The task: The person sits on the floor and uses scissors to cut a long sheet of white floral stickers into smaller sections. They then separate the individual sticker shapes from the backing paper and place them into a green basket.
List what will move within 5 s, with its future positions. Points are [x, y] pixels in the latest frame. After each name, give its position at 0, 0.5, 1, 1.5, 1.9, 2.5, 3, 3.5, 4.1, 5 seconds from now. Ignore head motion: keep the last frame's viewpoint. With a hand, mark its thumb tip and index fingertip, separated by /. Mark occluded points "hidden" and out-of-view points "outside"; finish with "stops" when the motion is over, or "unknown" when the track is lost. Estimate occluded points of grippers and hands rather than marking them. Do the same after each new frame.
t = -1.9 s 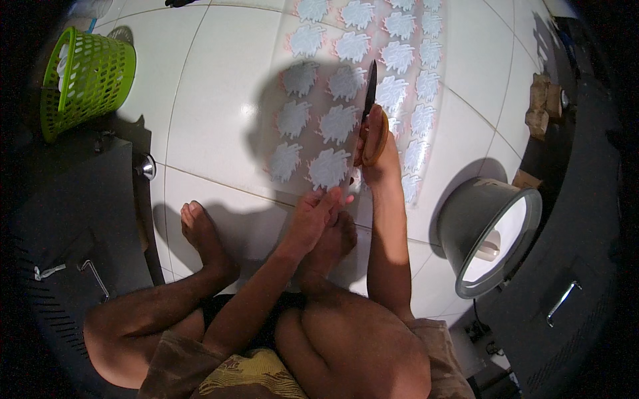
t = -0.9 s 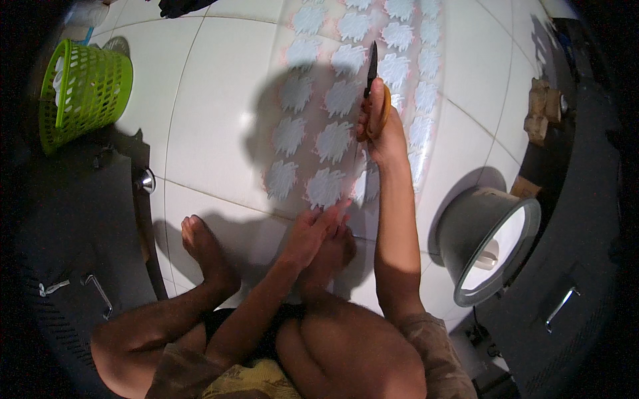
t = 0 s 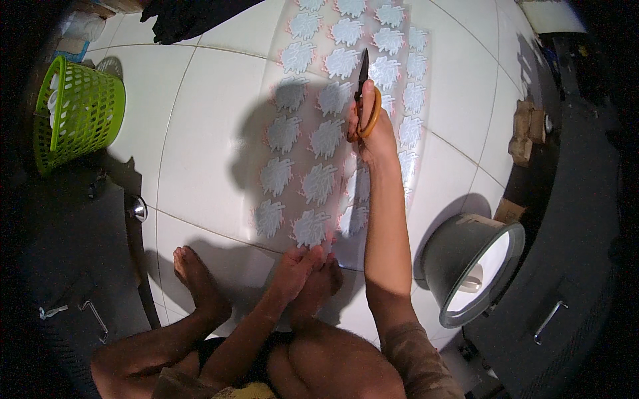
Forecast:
orange-handled scissors: [363, 100] [366, 81] [368, 67] [371, 51] [376, 38] [352, 140] [339, 163] [407, 179] [400, 173] [386, 169]
white floral sticker sheet: [327, 125] [324, 124] [324, 124] [318, 126] [316, 128] [302, 124] [305, 141] [358, 147] [360, 146] [357, 134]
left hand: [320, 250]/[328, 245] [317, 253]/[326, 245] [319, 254]/[329, 249] [319, 258]/[328, 257] [321, 261]/[326, 261] [314, 259]/[328, 258] [276, 225]/[294, 221] [306, 226]/[310, 228] [314, 224]/[318, 232] [307, 235]/[310, 240]
right hand: [372, 82]/[354, 109] [375, 62]/[355, 91] [379, 47]/[358, 76] [380, 29]/[362, 56] [382, 16]/[366, 42] [329, 146]/[351, 149] [330, 187]/[342, 174] [391, 189]/[397, 188] [391, 187]/[402, 182] [377, 193]/[390, 180]

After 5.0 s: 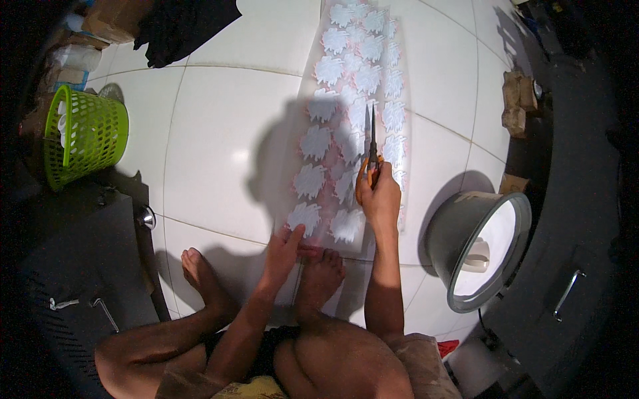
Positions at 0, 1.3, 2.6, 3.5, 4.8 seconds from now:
orange-handled scissors: [372, 155] [345, 257] [344, 241] [345, 220] [347, 182]
white floral sticker sheet: [339, 125] [344, 141] [343, 150] [343, 149] [338, 145]
left hand: [301, 226]/[306, 232] [335, 215]/[333, 220] [333, 220]/[331, 228] [330, 224]/[329, 233] [328, 231]/[327, 237]
right hand: [367, 180]/[379, 165] [336, 265]/[336, 266] [341, 247]/[333, 251] [347, 218]/[335, 238] [354, 171]/[340, 193]

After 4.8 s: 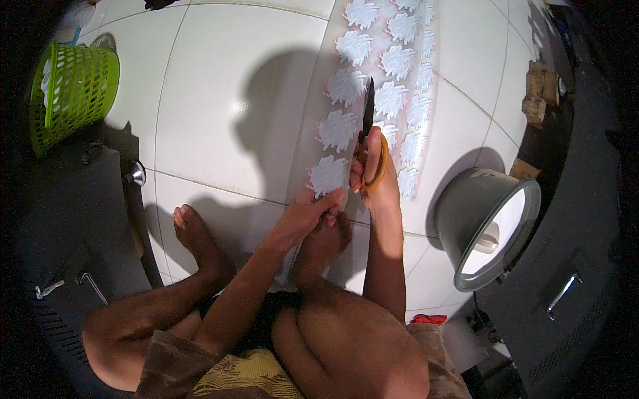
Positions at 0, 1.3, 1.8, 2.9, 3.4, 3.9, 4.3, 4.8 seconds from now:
orange-handled scissors: [369, 140] [380, 92] [386, 70] [393, 29] [395, 20] [393, 7] outside outside
white floral sticker sheet: [359, 98] [337, 83] [335, 81] [334, 81] [337, 87] [337, 88] [337, 93] [332, 91]
left hand: [341, 191]/[338, 198] [324, 199]/[321, 213] [328, 202]/[325, 206] [336, 212]/[334, 217] [338, 214]/[335, 219] [337, 220]/[336, 220] [337, 221]/[334, 220] [321, 223]/[319, 228]
right hand: [380, 128]/[359, 151] [385, 82]/[363, 103] [393, 56]/[364, 83] [408, 16]/[381, 42] [405, 5]/[382, 32] outside/[380, 13] outside/[379, 4] outside

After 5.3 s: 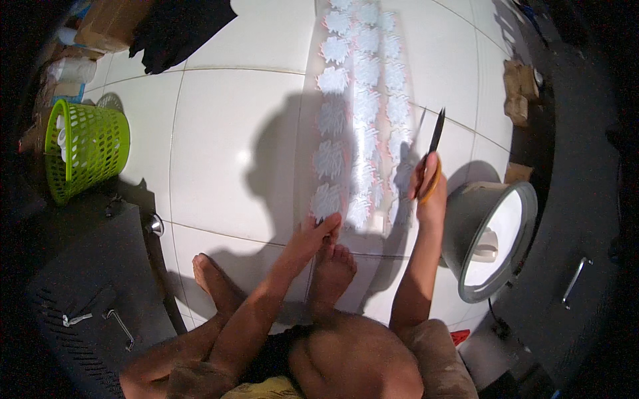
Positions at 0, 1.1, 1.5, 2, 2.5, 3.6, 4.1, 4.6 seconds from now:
orange-handled scissors: [432, 160] [440, 119] [440, 123] [440, 119] stops
white floral sticker sheet: [332, 118] [334, 133] [334, 133] [334, 133] [334, 133] [305, 111] [307, 109] [301, 154]
narrow floral sticker strip: [397, 110] [397, 110] [397, 110] [397, 110] [397, 110] [393, 130] [394, 127] [401, 142]
left hand: [338, 217]/[335, 230] [300, 97]/[288, 74] [299, 99]/[284, 75] [297, 101]/[286, 73] [310, 129]/[293, 119] [263, 212]/[269, 209] [277, 214]/[285, 214] [222, 267]/[230, 273]
right hand: [433, 155]/[419, 171] [434, 126]/[449, 120] [439, 129]/[449, 128] [439, 129]/[450, 125] [418, 193]/[426, 190] [405, 218]/[400, 218] [408, 220]/[409, 217] [305, 202]/[305, 210]

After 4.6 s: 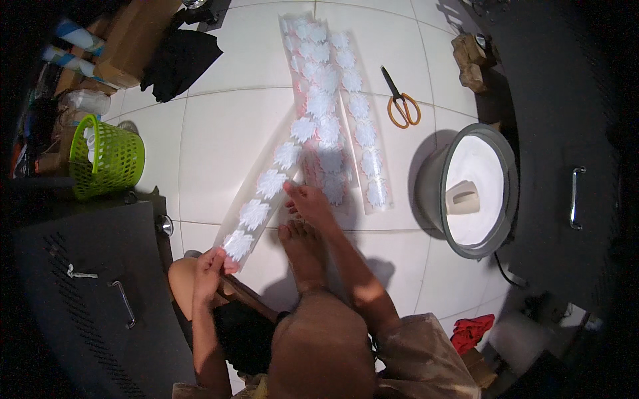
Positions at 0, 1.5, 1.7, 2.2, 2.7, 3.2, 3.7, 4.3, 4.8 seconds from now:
orange-handled scissors: [399, 100] [399, 100] [399, 100] [399, 100] [402, 104] [374, 173] [321, 247] [319, 245] [317, 244]
white floral sticker sheet: [288, 157] [234, 163] [240, 163] [235, 165] [258, 166] [258, 161] [268, 159] [274, 167] [275, 168]
left hand: [222, 251]/[230, 257] [253, 200]/[258, 207] [265, 211]/[270, 218] [271, 224]/[277, 225] [276, 243]/[273, 248] [274, 230]/[283, 229] [297, 220]/[300, 219] [299, 222]/[303, 223] [292, 220]/[301, 233]
right hand: [291, 187]/[293, 198] [386, 197]/[387, 200] [386, 187]/[394, 187] [396, 144]/[402, 138] [401, 119]/[412, 114] [374, 178]/[366, 186] [316, 258]/[324, 259] [313, 255]/[323, 259] [312, 254]/[316, 252]

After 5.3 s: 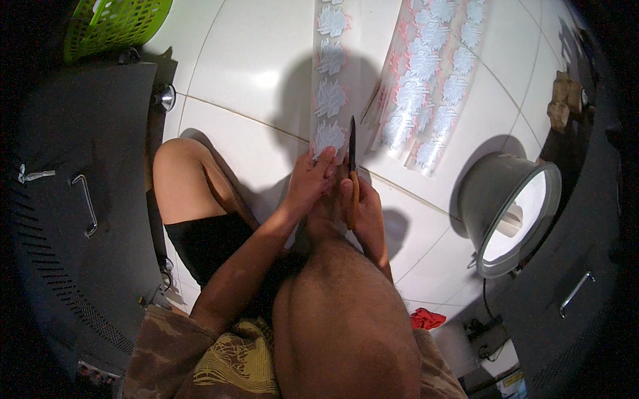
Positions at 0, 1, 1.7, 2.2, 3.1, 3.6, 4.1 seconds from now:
orange-handled scissors: [352, 174] [353, 144] [359, 112] [358, 85] [360, 45] [359, 30] [361, 16]
white floral sticker sheet: [330, 75] [328, 80] [330, 80] [330, 77] [331, 61] [331, 68] [332, 73]
left hand: [331, 149]/[332, 163] [325, 162]/[322, 175] [325, 167]/[324, 180] [323, 171]/[322, 184] [317, 181]/[316, 196] [315, 195]/[313, 208] [308, 207]/[309, 217]
right hand: [341, 181]/[338, 173] [347, 146]/[339, 164] [356, 108]/[346, 139] [363, 78]/[347, 114] [367, 35]/[353, 68] [369, 14]/[354, 49] outside/[356, 33]

